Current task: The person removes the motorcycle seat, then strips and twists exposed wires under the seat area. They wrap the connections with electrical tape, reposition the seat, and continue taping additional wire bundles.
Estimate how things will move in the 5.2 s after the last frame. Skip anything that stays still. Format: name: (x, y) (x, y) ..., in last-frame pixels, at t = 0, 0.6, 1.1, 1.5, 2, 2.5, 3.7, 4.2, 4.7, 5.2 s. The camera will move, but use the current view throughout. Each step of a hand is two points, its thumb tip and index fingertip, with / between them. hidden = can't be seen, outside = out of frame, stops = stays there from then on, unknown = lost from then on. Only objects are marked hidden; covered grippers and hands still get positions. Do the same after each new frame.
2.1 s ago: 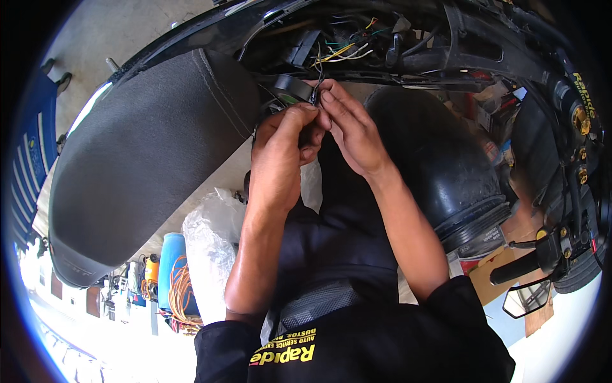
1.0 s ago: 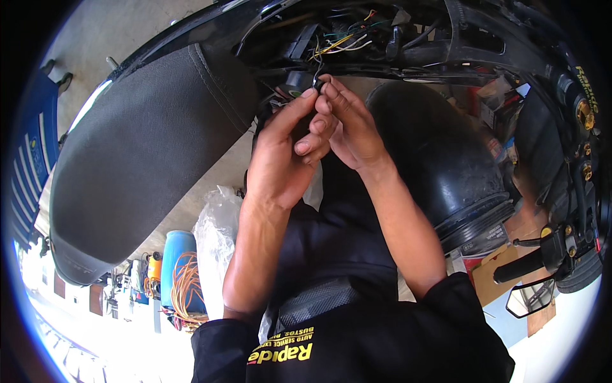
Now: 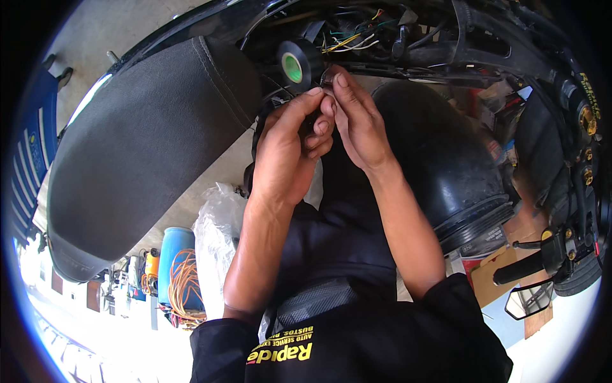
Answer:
black electrical tape roll: (298, 65) (355, 114) (321, 84) (335, 92) (350, 105) (355, 117) (333, 95) (356, 116) (317, 103) (356, 99)
thin black twisted wires: (325, 88) (323, 93) (329, 94) (320, 94) (331, 86) (339, 83) (318, 102) (339, 74) (334, 78) (332, 90)
left hand: (311, 90)/(326, 109) (314, 106)/(314, 106) (326, 103)/(341, 120) (308, 104)/(321, 122) (328, 86)/(325, 86) (328, 86)/(337, 81) (318, 106)/(310, 100) (339, 78)/(336, 82) (335, 132)/(328, 125) (329, 97)/(314, 93)
right hand: (341, 78)/(314, 70) (320, 117)/(350, 111) (362, 79)/(347, 67) (350, 86)/(348, 74) (338, 116)/(340, 92) (331, 134)/(345, 102) (355, 83)/(332, 78) (337, 137)/(360, 117) (333, 101)/(339, 83) (342, 97)/(340, 92)

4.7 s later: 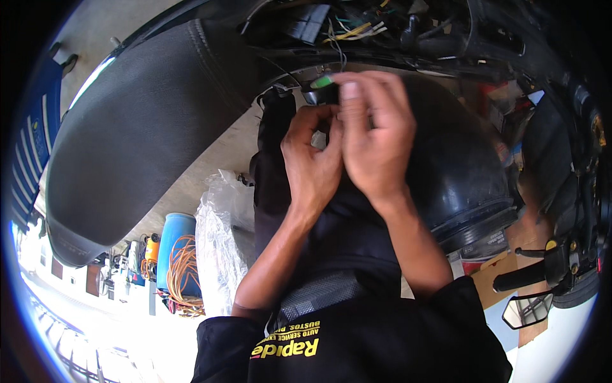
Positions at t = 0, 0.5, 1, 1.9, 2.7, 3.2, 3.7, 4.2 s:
black electrical tape roll: (323, 89) (364, 88) (358, 113) (329, 83) (308, 87) (363, 99) (326, 108) (303, 83)
thin black twisted wires: (342, 65) (340, 77) (344, 62) (343, 67) (333, 84) (336, 67) (336, 74) (329, 78)
left hand: (340, 120)/(334, 113) (335, 84)/(321, 80) (350, 75)/(339, 82) (323, 100)/(323, 101) (325, 100)/(336, 110) (342, 76)/(339, 75) (329, 117)/(326, 102) (321, 104)/(314, 109)
right hand: (340, 88)/(347, 71) (350, 86)/(348, 80) (334, 135)/(362, 109) (335, 107)/(334, 88) (341, 86)/(327, 78) (344, 116)/(364, 97) (310, 137)/(329, 102) (341, 94)/(325, 85)

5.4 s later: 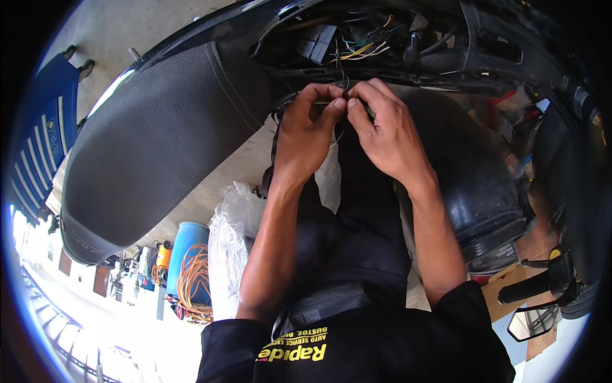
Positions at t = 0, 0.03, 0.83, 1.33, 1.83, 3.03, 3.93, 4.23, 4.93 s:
black electrical tape roll: (369, 111) (369, 110) (378, 143) (422, 230) hidden hidden hidden hidden hidden
black motorcycle seat: (161, 146) (161, 146) (161, 146) (161, 146) (161, 146) (141, 166) hidden hidden (126, 374)
thin black twisted wires: (344, 90) (344, 89) (317, 71) (303, 59) (329, 81) hidden hidden hidden hidden
left hand: (342, 97)/(335, 98) (340, 98)/(333, 98) (325, 83)/(318, 82) (306, 68)/(316, 58) (318, 92)/(315, 69) (91, 293)/(85, 282) unknown
right hand: (346, 103)/(353, 100) (347, 102)/(353, 100) (345, 125)/(348, 123) (403, 219)/(420, 219) (470, 258)/(471, 258) (345, 25)/(346, 14) outside (102, 46)/(124, 35) (75, 149)/(75, 141)

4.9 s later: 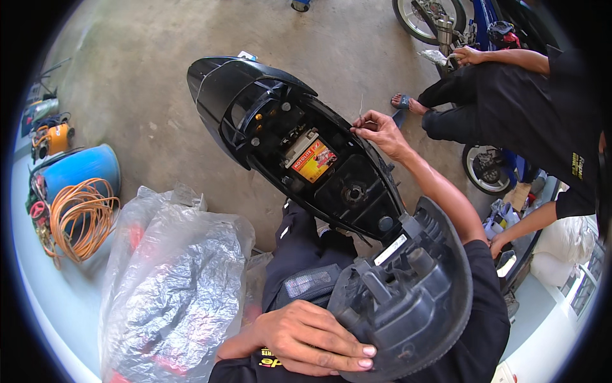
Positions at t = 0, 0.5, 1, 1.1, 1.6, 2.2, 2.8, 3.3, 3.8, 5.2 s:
black motorcycle seat: (406, 297) (371, 277) (375, 280) (377, 277) (380, 268) (317, 177) (308, 174) (348, 191) (350, 210) (350, 210)
long white wire: (361, 107) (364, 74) (434, 113) (428, 88) (418, 86) (365, 62) (316, 47) hidden hidden hidden
left hand: (338, 364)/(360, 361) (297, 330)/(316, 320) (290, 325)/(310, 315) (291, 323)/(312, 313) (288, 316)/(306, 302) (238, 187)/(239, 181) (238, 166)/(230, 173) (314, 105)/(310, 92) (332, 87)/(329, 72) (403, 246)/(395, 228)
right hand: (357, 130)/(358, 127) (348, 132)/(347, 129) (334, 126)/(338, 123) (332, 122)/(335, 117) (318, 125)/(316, 119) (327, 123)/(323, 116) (324, 114)/(324, 109) (308, 106)/(319, 111) (411, 242)/(416, 237) (402, 245)/(412, 237)

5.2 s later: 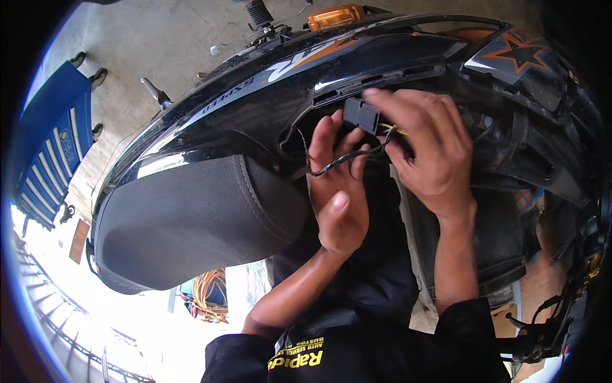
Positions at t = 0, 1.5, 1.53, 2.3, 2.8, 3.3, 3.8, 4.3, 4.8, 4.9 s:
black module with colored wire bundle: (361, 115) (385, 111) (390, 105) (442, 90) (429, 72) (432, 60) (487, 85) (438, 51) (413, 48) (400, 43)
left hand: (325, 195)/(320, 118) (365, 123)/(356, 107) (365, 124)/(355, 108) (424, 136)/(411, 104) (444, 142)/(445, 121) (457, 136)/(470, 109) (461, 140)/(476, 124) (438, 117)/(451, 100) (449, 99)/(431, 79) (443, 91)/(425, 77)
right hand: (383, 138)/(373, 108) (409, 130)/(418, 70) (411, 126)/(421, 66) (488, 116)/(509, 70) (441, 146)/(447, 113) (456, 132)/(459, 117) (488, 109)/(479, 96) (483, 114)/(479, 96) (462, 124)/(460, 113) (461, 130)/(461, 118)

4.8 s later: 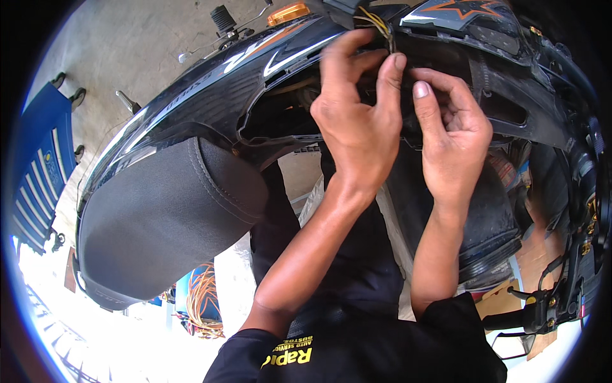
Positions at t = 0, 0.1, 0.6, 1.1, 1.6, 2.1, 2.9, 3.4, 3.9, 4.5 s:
black electrical tape roll: hidden hidden hidden (452, 288) (451, 282) outside outside outside outside outside
black module with colored wire bundle: (344, 11) (328, 9) hidden hidden hidden hidden hidden hidden hidden hidden
left hand: (397, 59)/(375, 44) (387, 52)/(368, 43) (346, 97)/(350, 83) (99, 353)/(88, 321) outside outside outside outside outside outside
right hand: (416, 84)/(414, 75) (416, 89)/(414, 79) (440, 247)/(444, 240) (445, 289)/(448, 288) (451, 278)/(452, 274) outside outside outside outside outside

